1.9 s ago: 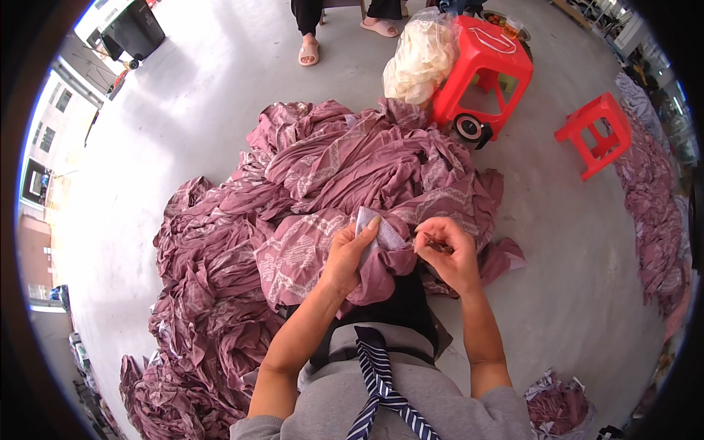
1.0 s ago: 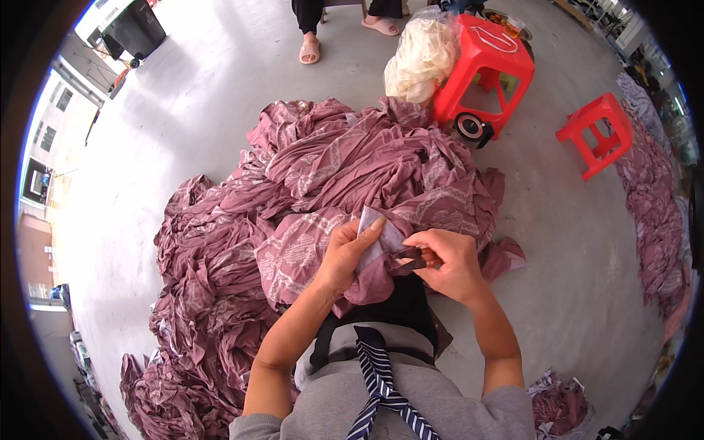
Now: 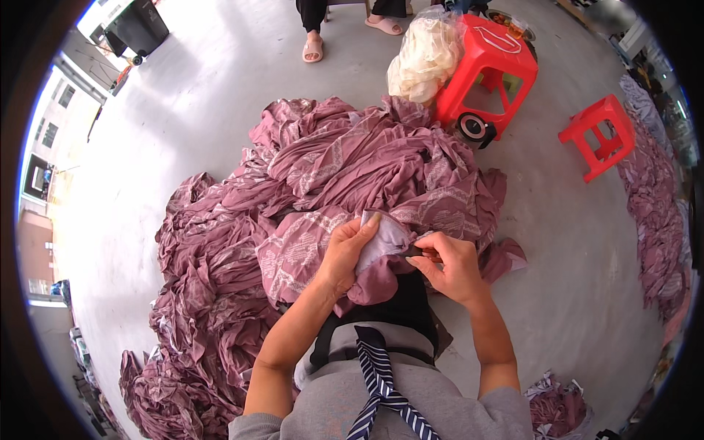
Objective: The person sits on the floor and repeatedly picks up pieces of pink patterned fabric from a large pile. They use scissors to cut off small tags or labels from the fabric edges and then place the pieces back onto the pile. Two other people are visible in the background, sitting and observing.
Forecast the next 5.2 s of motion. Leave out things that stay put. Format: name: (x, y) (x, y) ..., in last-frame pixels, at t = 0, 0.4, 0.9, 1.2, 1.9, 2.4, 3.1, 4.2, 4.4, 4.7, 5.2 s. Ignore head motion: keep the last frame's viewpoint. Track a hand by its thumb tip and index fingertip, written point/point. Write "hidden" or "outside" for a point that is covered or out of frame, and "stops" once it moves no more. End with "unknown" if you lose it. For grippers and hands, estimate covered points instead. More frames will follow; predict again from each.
small thread snips: (425, 253) (426, 251) (506, 197) (328, 252) (417, 247) (319, 254) (329, 268) (339, 231) (336, 261) (353, 226) (357, 242)
pink patterned garment: (332, 255) (328, 258) (367, 225) (358, 212) (371, 236) (365, 230) (366, 230) (360, 252) (360, 252) (351, 265) (345, 265)
left hand: (372, 217)/(383, 228) (370, 213)/(382, 215) (267, 276)/(266, 276) (289, 243)/(290, 247) (287, 254)/(291, 254) (292, 242)/(293, 240) (295, 235)/(296, 229) (308, 250)/(310, 239) (311, 249)/(312, 239) (303, 254)/(317, 249) (303, 246)/(319, 249)
right hand: (411, 258)/(423, 244) (416, 251)/(424, 226) (504, 198)/(507, 184) (326, 255)/(320, 240) (422, 250)/(412, 243) (309, 259)/(313, 252) (330, 271)/(319, 264) (327, 244)/(340, 221) (321, 265)/(324, 246) (338, 235)/(338, 234) (341, 251)/(351, 233)

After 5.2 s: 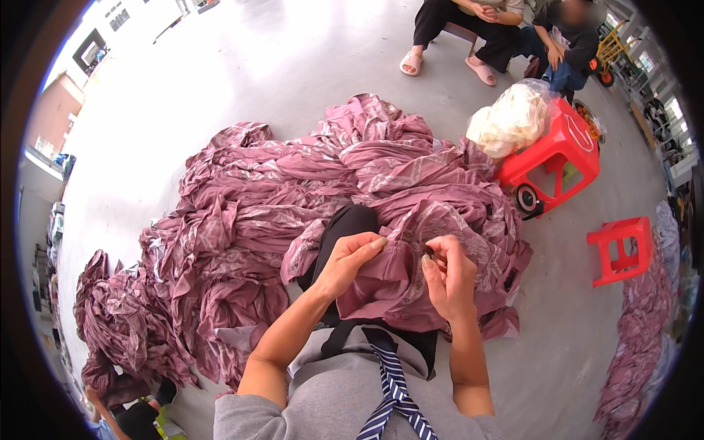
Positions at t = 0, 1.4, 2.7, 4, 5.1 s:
small thread snips: (433, 257) (430, 270) (591, 255) hidden (373, 203)
pink patterned garment: (409, 273) (419, 264) (492, 248) (421, 202) (485, 256)
pink patterned garment with white label: hidden hidden hidden (318, 258) (266, 214)
left hand: (379, 240)/(390, 249) (381, 246)/(394, 249) (306, 215)/(319, 215) (310, 263)/(279, 236) (272, 328)/(285, 329)
right hand: (417, 259)/(430, 248) (417, 272)/(429, 260) (575, 242)/(577, 242) (477, 206)/(478, 203) (348, 222)/(363, 181)

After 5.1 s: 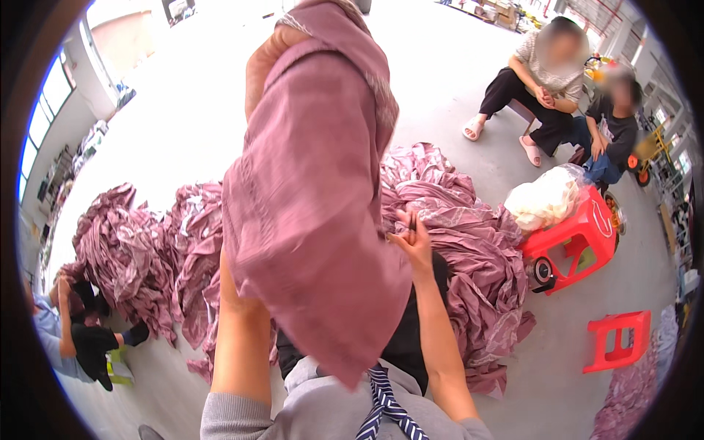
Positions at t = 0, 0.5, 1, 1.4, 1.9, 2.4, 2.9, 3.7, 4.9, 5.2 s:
small thread snips: (412, 227) (470, 291) (471, 267) (471, 243) (459, 303) (444, 311) (456, 302) (460, 305) (436, 296) (435, 297)
pink patterned garment with white label: (319, 209) (382, 284) (371, 281) (378, 277) (399, 275) (402, 275) (399, 274) (392, 278) stops
left hand: (323, 282)/(334, 287) (357, 305)/(396, 285) (367, 269)/(357, 249) (337, 270)/(339, 257) (378, 283)/(379, 261) (434, 303)/(442, 290) (429, 293)/(433, 275) (421, 322)/(421, 309) (419, 306)/(426, 293) (417, 307)/(425, 295)
right hand: (390, 235)/(408, 207) (461, 286)/(463, 291) (419, 243)/(425, 239) (455, 242)/(456, 241) (441, 299)/(444, 298) (437, 308)/(445, 301) (449, 303)/(461, 298) (452, 300)/(449, 307) (433, 303)/(446, 296) (432, 303)/(444, 295)

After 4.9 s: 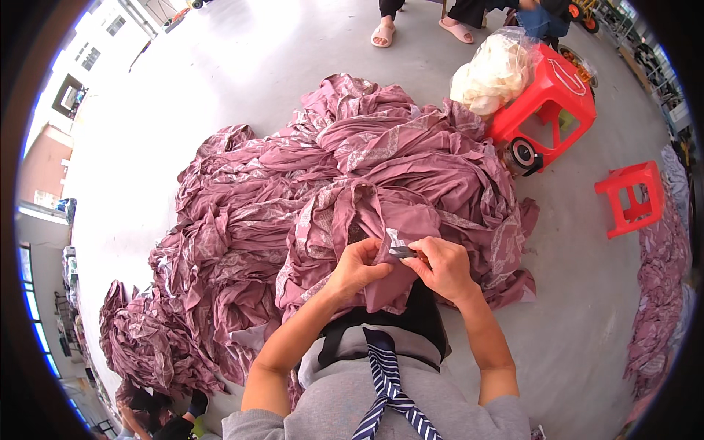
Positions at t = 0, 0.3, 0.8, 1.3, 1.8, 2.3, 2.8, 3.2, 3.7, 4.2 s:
small thread snips: (405, 252) (402, 255) (401, 258) (441, 236) (410, 258) (411, 252) (416, 249) (400, 254) (394, 254) (397, 243)
left hand: (391, 269)/(394, 250) (389, 272)/(393, 253) (385, 275)/(392, 258) (384, 279)/(390, 260) (380, 281)/(387, 262) (380, 269)/(385, 257) (375, 267)/(380, 256) (376, 268)/(379, 254) (377, 269)/(381, 255) (376, 272)/(382, 248)
right hand: (404, 261)/(416, 249) (402, 263)/(412, 249) (401, 264)/(413, 253) (421, 225)/(425, 232) (399, 248)/(406, 246) (404, 258)/(416, 251) (405, 253)/(415, 247) (398, 263)/(408, 255) (393, 261)/(404, 251) (393, 248)/(405, 240)

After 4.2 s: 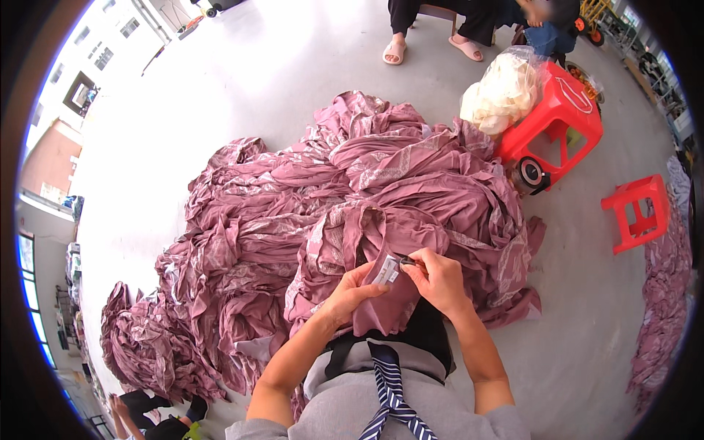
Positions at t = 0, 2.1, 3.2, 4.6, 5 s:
small thread snips: (407, 261) (399, 263) (389, 258) (399, 251) (422, 240)
left hand: (386, 289)/(392, 265) (374, 297)/(385, 271) (374, 300)/(383, 262) (381, 298)/(385, 259) (380, 297)/(387, 260)
right hand: (404, 266)/(416, 258) (398, 271)/(405, 256) (384, 256)/(389, 249) (385, 256)/(392, 245) (415, 235)/(418, 230)

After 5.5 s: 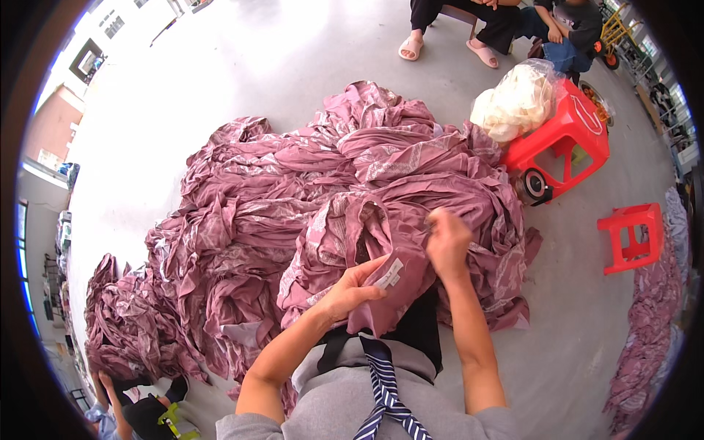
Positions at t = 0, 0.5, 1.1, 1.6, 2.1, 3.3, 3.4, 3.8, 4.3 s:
small thread snips: (432, 229) (406, 258) (424, 245) (420, 248) (420, 222) (376, 262) (377, 263) (401, 258) (391, 294)
left hand: (384, 295)/(393, 258) (380, 292)/(387, 254) (379, 294)/(388, 255) (393, 298)/(404, 262) (399, 298)/(406, 279) (369, 268)/(370, 264) (369, 269)/(371, 265) (372, 267)/(371, 263) (362, 248)/(356, 248)
right hand: (432, 226)/(433, 221) (405, 260)/(414, 255) (414, 247)/(421, 241) (403, 239)/(411, 244) (411, 227)/(417, 216) (377, 269)/(386, 257) (378, 268)/(387, 256) (386, 262)/(397, 244) (383, 303)/(388, 285)

